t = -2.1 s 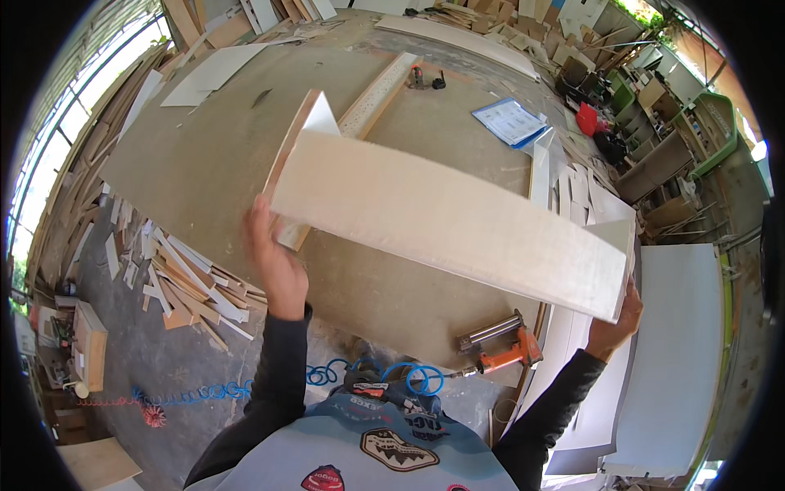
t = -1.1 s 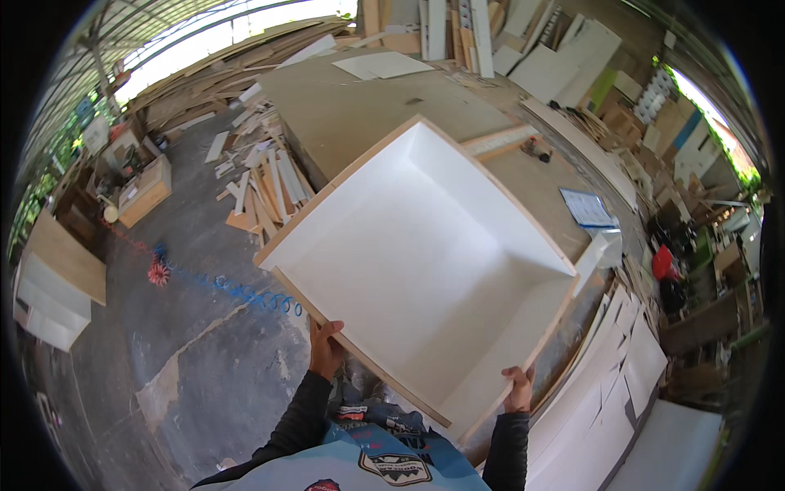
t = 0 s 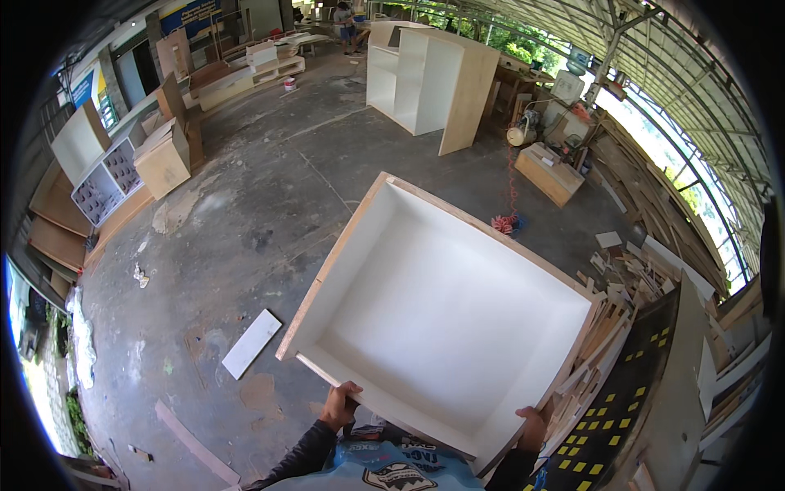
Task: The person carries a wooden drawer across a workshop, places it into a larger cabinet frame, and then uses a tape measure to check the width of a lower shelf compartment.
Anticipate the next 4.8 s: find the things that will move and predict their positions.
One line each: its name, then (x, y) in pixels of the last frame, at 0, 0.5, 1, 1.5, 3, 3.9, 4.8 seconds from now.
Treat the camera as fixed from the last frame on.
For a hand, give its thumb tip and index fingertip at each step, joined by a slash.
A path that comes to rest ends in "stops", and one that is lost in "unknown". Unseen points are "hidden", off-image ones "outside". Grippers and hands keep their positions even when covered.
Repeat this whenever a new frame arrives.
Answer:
white-lined wooden drawer: (439, 317) (367, 201) (327, 135) (327, 102) (350, 71) (367, 73) (381, 85)
left hand: (356, 389)/(359, 380) (318, 277)/(320, 273) (294, 197)/(297, 196) (299, 131)/(300, 134) (328, 81)/(329, 85) (345, 78)/(346, 81) (368, 83)/(369, 82)
right hand: (523, 412)/(540, 385) (458, 237)/(463, 223) (394, 132)/(394, 125) (373, 124)/(376, 123) (368, 79)/(371, 79) (376, 81)/(380, 81) (349, 100)/(349, 104)

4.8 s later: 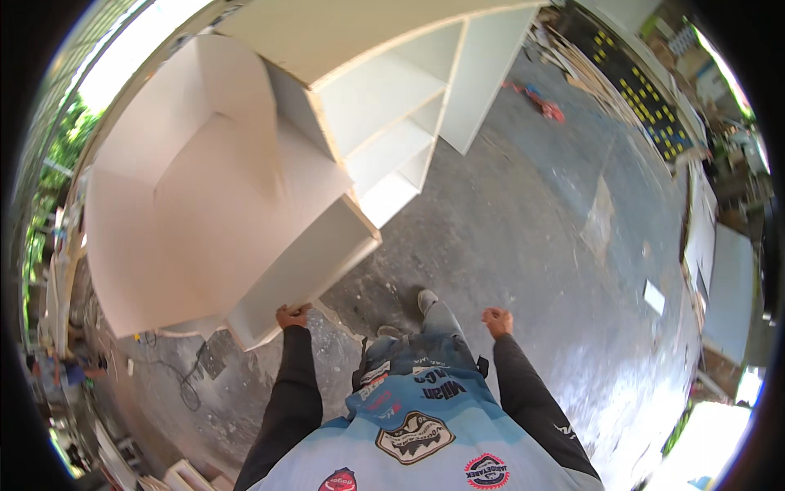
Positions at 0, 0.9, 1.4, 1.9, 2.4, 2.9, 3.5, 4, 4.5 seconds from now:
white-lined wooden drawer: (300, 268) (301, 245) (298, 249) (298, 249) (309, 245) (307, 246) (308, 253) stops
left hand: (302, 304)/(286, 304) (258, 265)/(272, 274) (252, 269)/(263, 275) (254, 272)/(260, 275) (260, 269)/(271, 275) (261, 271)/(263, 268) (310, 266)/(289, 258) (308, 258)/(287, 251) (300, 258)/(282, 253)
right hand: (487, 311)/(486, 311) (505, 392)/(504, 389) (496, 388)/(496, 386) (505, 376)/(503, 372) (507, 367)/(506, 361) (511, 372)/(510, 366) (542, 343)/(538, 340) (529, 336)/(525, 330) (535, 344)/(531, 339)

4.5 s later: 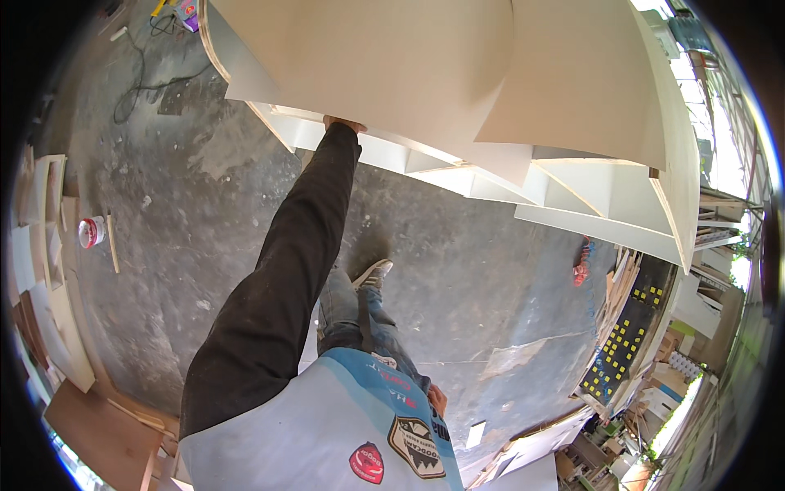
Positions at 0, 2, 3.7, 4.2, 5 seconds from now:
white-lined wooden drawer: (368, 133) (403, 134) (392, 113) stops
left hand: (359, 125)/(352, 101) (335, 104)/(333, 105) (316, 257)/(308, 260) (336, 322)/(330, 320) (514, 367)/(513, 357)
right hand: (426, 391)/(425, 383) (391, 399)/(388, 391) (386, 387)/(382, 384) (419, 396)/(414, 392) (440, 413)/(440, 408)

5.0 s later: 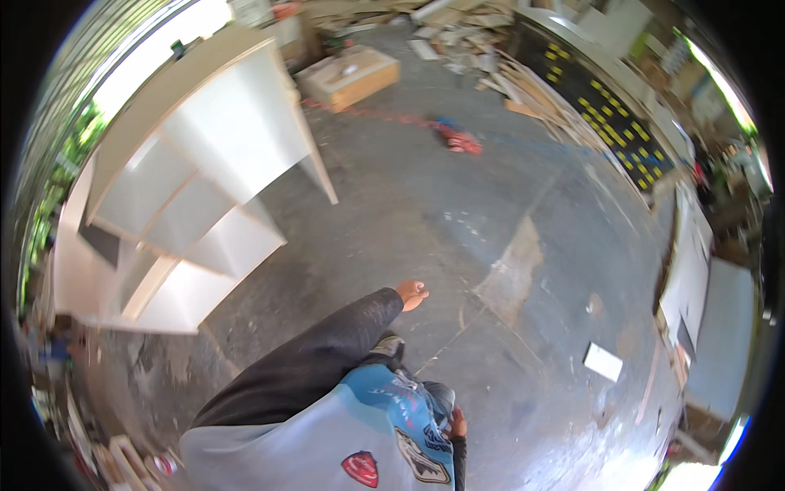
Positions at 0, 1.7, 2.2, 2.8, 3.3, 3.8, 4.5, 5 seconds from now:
orange pneumatic nail gun: hidden (686, 164) (686, 164) (686, 164) (686, 165) (682, 162) (629, 88) (578, 57)
blue coiled air hose: (540, 137) (540, 137) (540, 137) (540, 137) (540, 137) (540, 137) (576, 147) (538, 146)
left hand: (423, 294)/(419, 287) (657, 256)/(652, 256) (605, 238)/(599, 241) (632, 196)/(629, 198) (631, 201)/(629, 202) (633, 224)/(629, 224) (592, 126)/(587, 129) (569, 150)/(551, 147)
right hand: (443, 409)/(446, 402) (612, 364)/(609, 366) (674, 278)/(672, 278) (683, 191)/(681, 192) (682, 167)/(681, 169) (677, 168)/(676, 169) (623, 95)/(622, 95) (573, 65)/(573, 65)

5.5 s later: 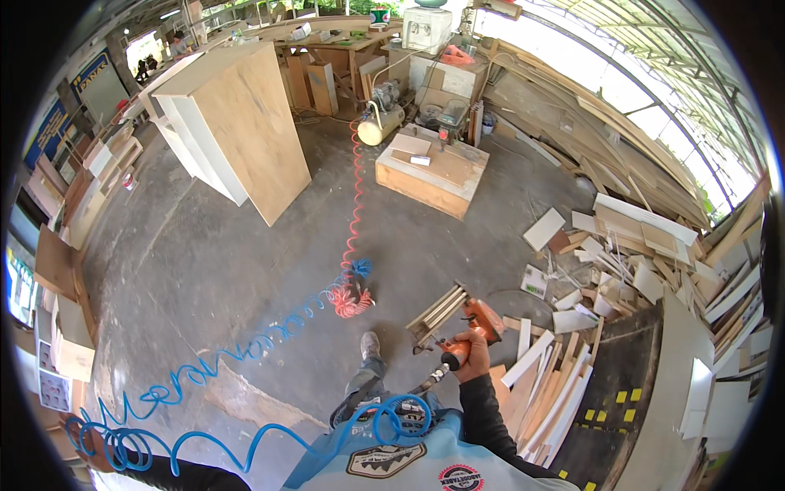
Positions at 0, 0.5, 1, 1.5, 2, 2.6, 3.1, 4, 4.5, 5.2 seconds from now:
orange pneumatic nail gun: (459, 327) (427, 209) (435, 154) (416, 118) (406, 71) (398, 119) (407, 149) stops
blue coiled air hose: (166, 411) (181, 184) (278, 148) (300, 106) (305, 53) (301, 112) (332, 175) stops
left hand: (79, 417)/(73, 399) (93, 173)/(89, 153) (240, 92)/(244, 100) (299, 52)/(297, 59) outside (306, 66)/(307, 74) (310, 169)/(307, 175) (312, 163)/(311, 170) (342, 145)/(344, 151) (399, 179)/(396, 184)
right hand: (461, 336)/(465, 337) (429, 221)/(434, 222) (435, 159)/(438, 164) (414, 123)/(417, 126) (410, 75)/(411, 78) (397, 123)/(399, 127) (404, 153)/(407, 158) (393, 175)/(394, 175) (397, 205)/(395, 208) (345, 226)/(350, 229)

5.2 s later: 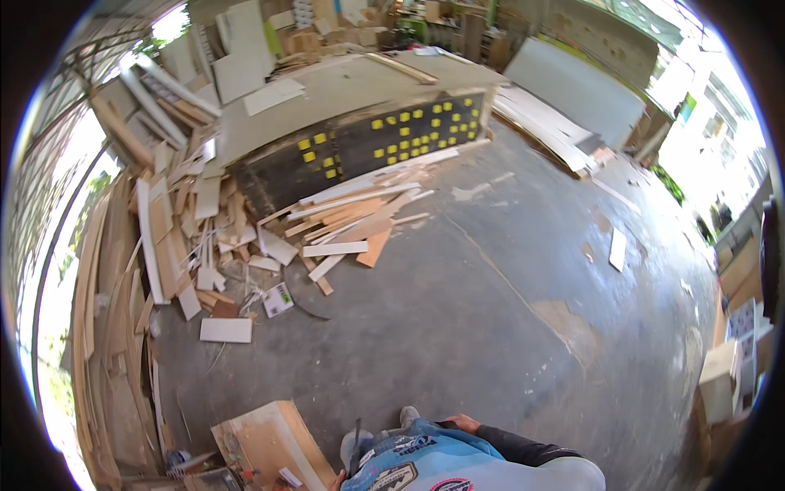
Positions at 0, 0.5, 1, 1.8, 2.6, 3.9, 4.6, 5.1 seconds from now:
left hand: (343, 468)/(348, 467) (403, 340)/(404, 345) (457, 294)/(454, 301) (555, 317)/(549, 320) (590, 303)/(587, 306) (632, 407)/(631, 404) (625, 473)/(626, 471) (610, 475)/(611, 473)
right hand: (445, 429)/(439, 427) (484, 408)/(475, 412) (485, 379)/(473, 389) (565, 417)/(558, 409) (597, 408)/(594, 409) (543, 397)/(542, 394) (596, 414)/(593, 411) (596, 413)/(592, 407)

